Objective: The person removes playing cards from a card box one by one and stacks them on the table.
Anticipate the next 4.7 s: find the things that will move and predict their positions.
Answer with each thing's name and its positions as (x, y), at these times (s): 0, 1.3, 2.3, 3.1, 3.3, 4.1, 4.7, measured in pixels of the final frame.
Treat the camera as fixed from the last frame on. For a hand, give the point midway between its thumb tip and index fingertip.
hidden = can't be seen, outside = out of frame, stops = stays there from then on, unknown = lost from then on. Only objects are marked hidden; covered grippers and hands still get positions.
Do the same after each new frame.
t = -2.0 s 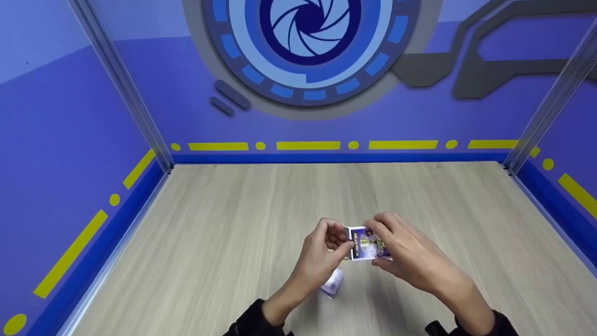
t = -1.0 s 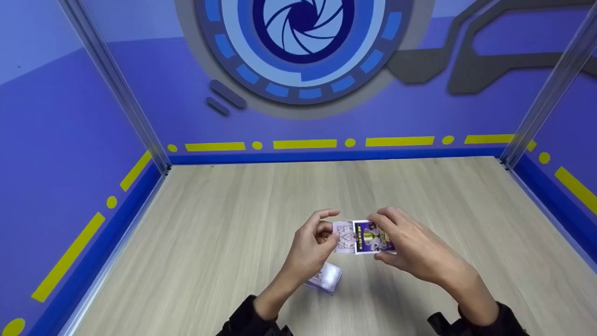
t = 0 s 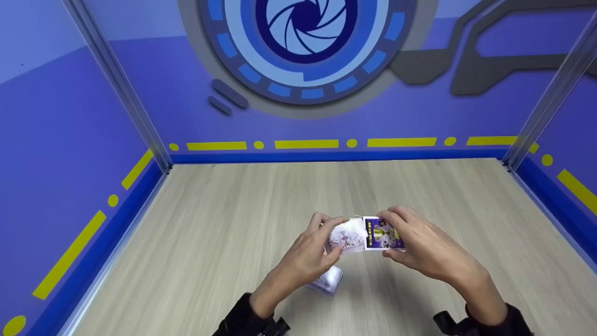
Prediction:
purple playing card box: (385, 233) (421, 213) (415, 216) (415, 217) (415, 217) (372, 233) (360, 240)
pink-backed playing card: (343, 236) (329, 252) (323, 274) stops
left hand: (348, 237) (332, 253) (325, 276) (322, 278) (328, 272) (346, 235) (341, 237)
right hand: (382, 238) (418, 219) (415, 223) (414, 224) (413, 224) (372, 237) (360, 243)

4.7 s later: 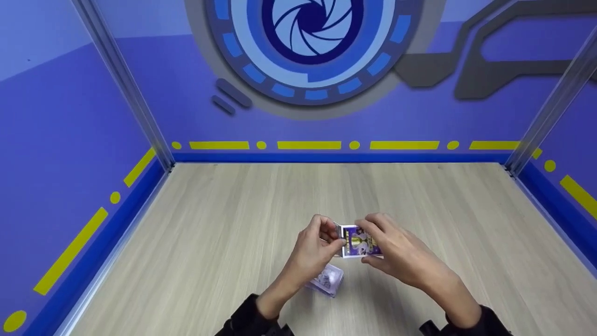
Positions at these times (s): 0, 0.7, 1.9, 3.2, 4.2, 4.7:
purple playing card box: (362, 242) (364, 239) (373, 236) (425, 216) stops
pink-backed playing card: hidden (339, 238) (337, 235) (328, 260) (326, 274) (327, 279)
left hand: (343, 239) (337, 233) (341, 240) (328, 259) (322, 274) (323, 281)
right hand: (362, 245) (364, 243) (371, 239) (423, 220) stops

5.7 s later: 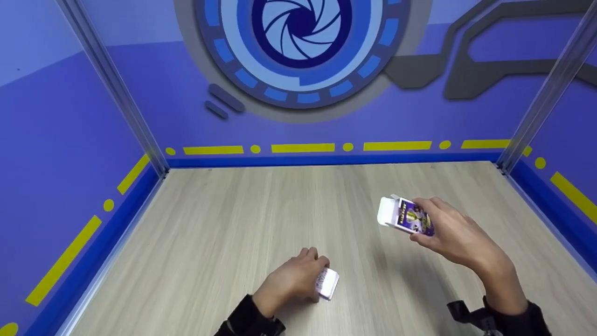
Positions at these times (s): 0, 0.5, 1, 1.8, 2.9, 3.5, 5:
purple playing card box: (414, 217) (404, 219) (373, 233) (361, 243) (371, 234) (377, 233) (416, 215)
pink-backed playing card: hidden hidden hidden hidden (334, 233) (330, 235) (320, 277)
left hand: (324, 287) (336, 233) (347, 241) (342, 242) (334, 233) (336, 239) (320, 280)
right hand: (413, 223) (404, 225) (373, 237) (361, 246) (369, 238) (376, 236) (414, 221)

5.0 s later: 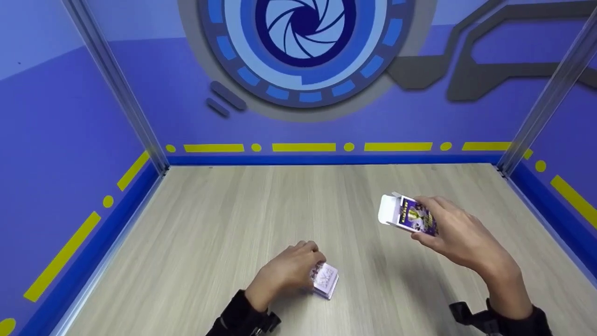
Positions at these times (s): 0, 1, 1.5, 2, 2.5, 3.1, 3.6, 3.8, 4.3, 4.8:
purple playing card box: (417, 216) (416, 216) (413, 216) (399, 220) (374, 235) (362, 246) (359, 248) (360, 247) (373, 237) (370, 239)
left hand: (320, 279) (320, 283) (332, 244) (338, 232) (347, 241) (341, 245) (341, 248) (341, 245) (333, 236) (342, 245)
right hand: (416, 222) (414, 222) (412, 222) (399, 227) (373, 239) (362, 250) (360, 252) (361, 251) (370, 242) (368, 244)

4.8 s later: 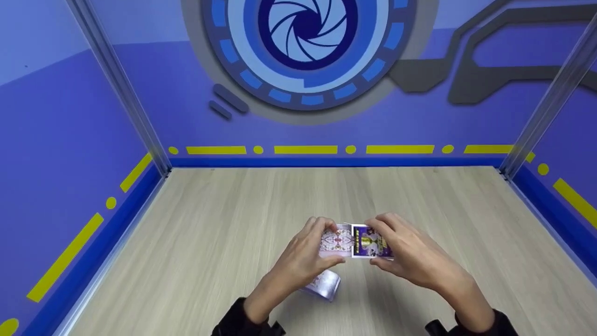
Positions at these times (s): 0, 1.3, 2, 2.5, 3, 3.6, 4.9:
purple playing card box: (372, 242) (404, 224) (406, 223) (404, 224) (404, 225) (402, 226) (394, 227)
pink-backed playing card: (335, 241) (325, 249) (324, 273) (323, 281) stops
left hand: (343, 248) (328, 251) (324, 275) (319, 280) (317, 283) (318, 286) (341, 248)
right hand: (370, 246) (402, 230) (405, 228) (403, 230) (403, 230) (401, 231) (393, 233)

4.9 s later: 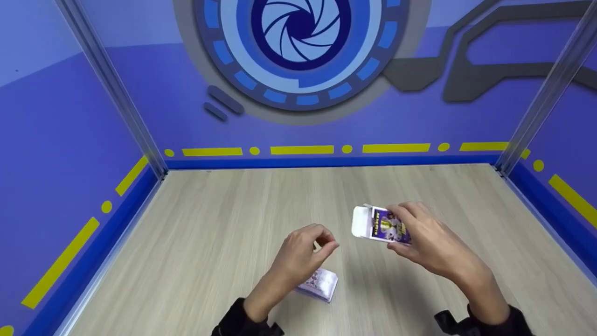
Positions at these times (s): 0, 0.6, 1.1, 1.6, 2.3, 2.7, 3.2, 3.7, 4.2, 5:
purple playing card box: (390, 226) (366, 241) (360, 248) (363, 246) (370, 240) (372, 239) (393, 224) (416, 213) (414, 214) (411, 217)
pink-backed playing card: hidden hidden hidden (338, 246) (333, 241) (333, 241) (327, 239) (322, 260) (321, 277) (321, 283)
left hand: (338, 248) (339, 242) (340, 247) (339, 241) (341, 245) (340, 245) (330, 241) (325, 261) (320, 277) (318, 283)
right hand: (389, 232) (365, 246) (361, 252) (363, 249) (368, 244) (370, 243) (391, 228) (413, 218) (413, 219) (409, 222)

